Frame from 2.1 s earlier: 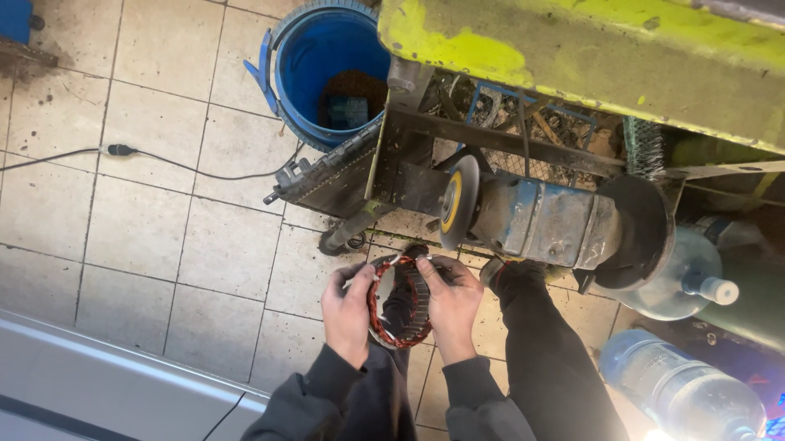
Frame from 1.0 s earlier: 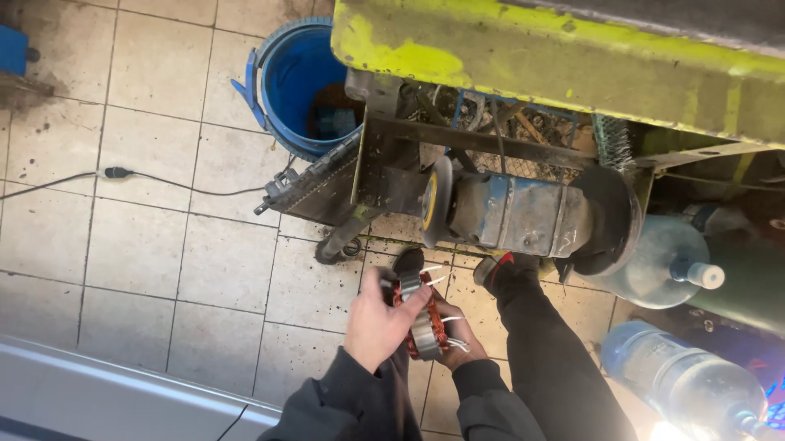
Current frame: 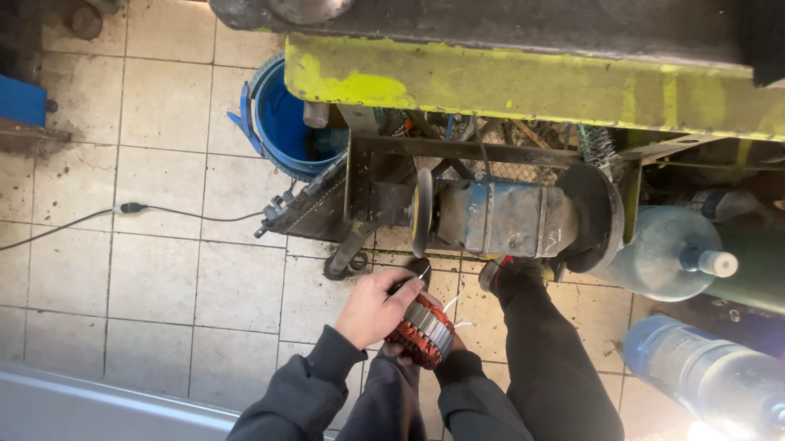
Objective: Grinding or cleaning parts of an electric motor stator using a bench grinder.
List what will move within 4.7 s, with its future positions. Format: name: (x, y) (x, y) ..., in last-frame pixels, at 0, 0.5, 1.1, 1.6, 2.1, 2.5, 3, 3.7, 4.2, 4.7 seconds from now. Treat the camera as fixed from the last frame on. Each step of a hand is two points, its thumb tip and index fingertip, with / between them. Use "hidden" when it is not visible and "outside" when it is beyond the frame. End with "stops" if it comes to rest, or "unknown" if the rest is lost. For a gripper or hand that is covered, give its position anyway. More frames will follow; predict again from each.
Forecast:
ring-shaped stator with copper windings: (421, 330) (416, 310) (417, 313) (412, 315) (416, 352) (445, 380) (446, 347) (449, 329) (451, 327) (435, 341)
left hand: (416, 285)/(415, 283) (415, 266)/(415, 265) (416, 271)/(415, 265) (409, 274)/(408, 269) (410, 304)/(419, 299) (437, 330)/(444, 321) (423, 295)/(428, 290) (429, 279)/(431, 276) (428, 279)/(428, 274) (410, 292)/(408, 283)
right hand: (435, 330)/(425, 325) (439, 381)/(430, 372) (443, 419)/(435, 402) (452, 425)/(445, 404) (438, 351)/(434, 329) (448, 369)/(444, 338) (478, 355)/(477, 340) (478, 331)/(482, 322) (481, 324)/(481, 311) (467, 332)/(462, 322)

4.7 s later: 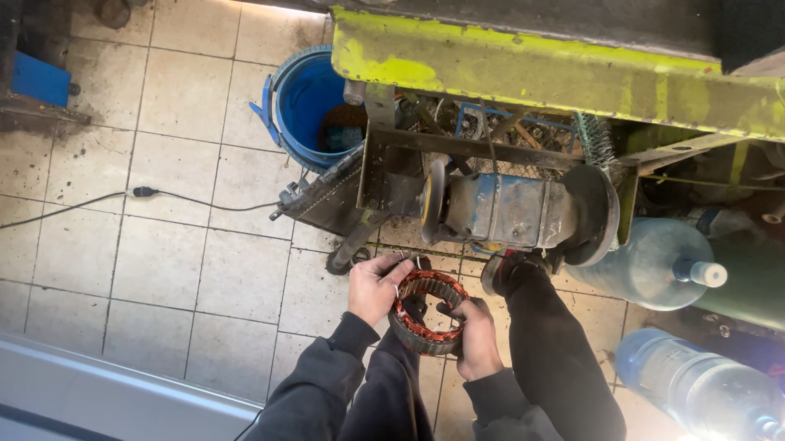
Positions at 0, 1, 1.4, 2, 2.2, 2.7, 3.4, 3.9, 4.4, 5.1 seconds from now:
ring-shaped stator with copper windings: (429, 311) (423, 334) (416, 310) (405, 297) (404, 296) (408, 288) (411, 287) (410, 291) (405, 326) (411, 320)
left hand: (409, 263)/(407, 256) (404, 273)/(417, 269) (416, 252)/(424, 256) (374, 257)/(385, 261) (379, 255)/(386, 262) (390, 246)/(392, 250) (394, 246)/(396, 251) (390, 251)/(393, 255) (388, 277)/(397, 283) (394, 277)/(401, 280)
right hand: (459, 306)/(455, 298) (453, 321)/(435, 320) (443, 310)/(424, 301) (432, 286)/(440, 267) (417, 264)/(424, 257) (419, 248)/(422, 247) (420, 247)/(425, 244) (418, 251)/(423, 248) (423, 282)/(413, 279) (432, 277)/(428, 275)

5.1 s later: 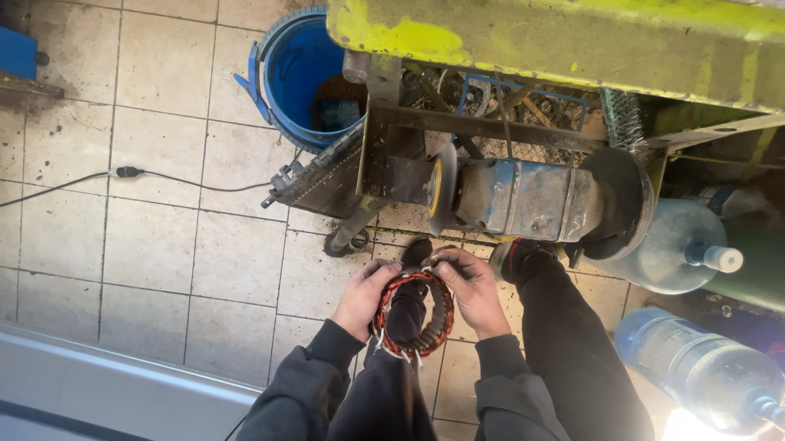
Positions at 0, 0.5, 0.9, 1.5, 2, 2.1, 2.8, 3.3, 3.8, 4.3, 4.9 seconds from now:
ring-shaped stator with copper windings: (415, 314) (414, 310) (422, 312) (426, 292) (426, 285) (427, 285) (429, 284) (429, 283) (427, 284) (426, 286) (423, 303)
left hand: (396, 267)/(404, 271) (392, 263)/(402, 265) (396, 264)/(406, 267) (420, 246)/(427, 240) (421, 239)/(428, 237) (422, 239)/(428, 236) (422, 239)/(426, 235) (420, 237)/(425, 235) (418, 239)/(424, 235) (412, 244)/(418, 239) (410, 257)/(423, 251)
right hand: (439, 268)/(434, 266) (425, 267)/(433, 249) (432, 262)/(438, 252) (447, 287)/(435, 265) (448, 278)/(443, 267) (448, 277)/(445, 269) (448, 275)/(442, 265) (447, 274)/(442, 265) (446, 274)/(441, 261) (447, 276)/(444, 264) (442, 289)/(430, 271)

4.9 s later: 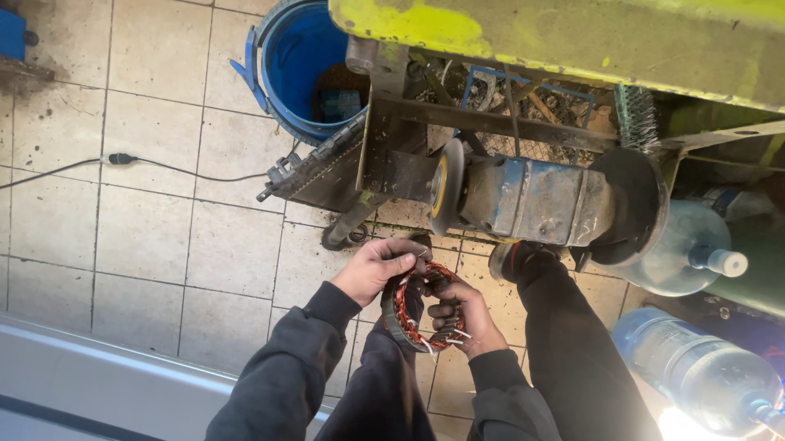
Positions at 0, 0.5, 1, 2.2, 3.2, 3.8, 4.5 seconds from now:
ring-shaped stator with copper windings: (424, 306) (432, 296) (445, 285) (460, 293) stops
left hand: (412, 259)/(426, 253) (419, 250)/(425, 244) (391, 258)/(389, 254) (428, 246)/(432, 239) (442, 248)/(442, 243) stops
right hand: (445, 292)/(432, 273) (452, 286)/(442, 276) (466, 285)/(471, 262) (484, 284)/(486, 266) stops

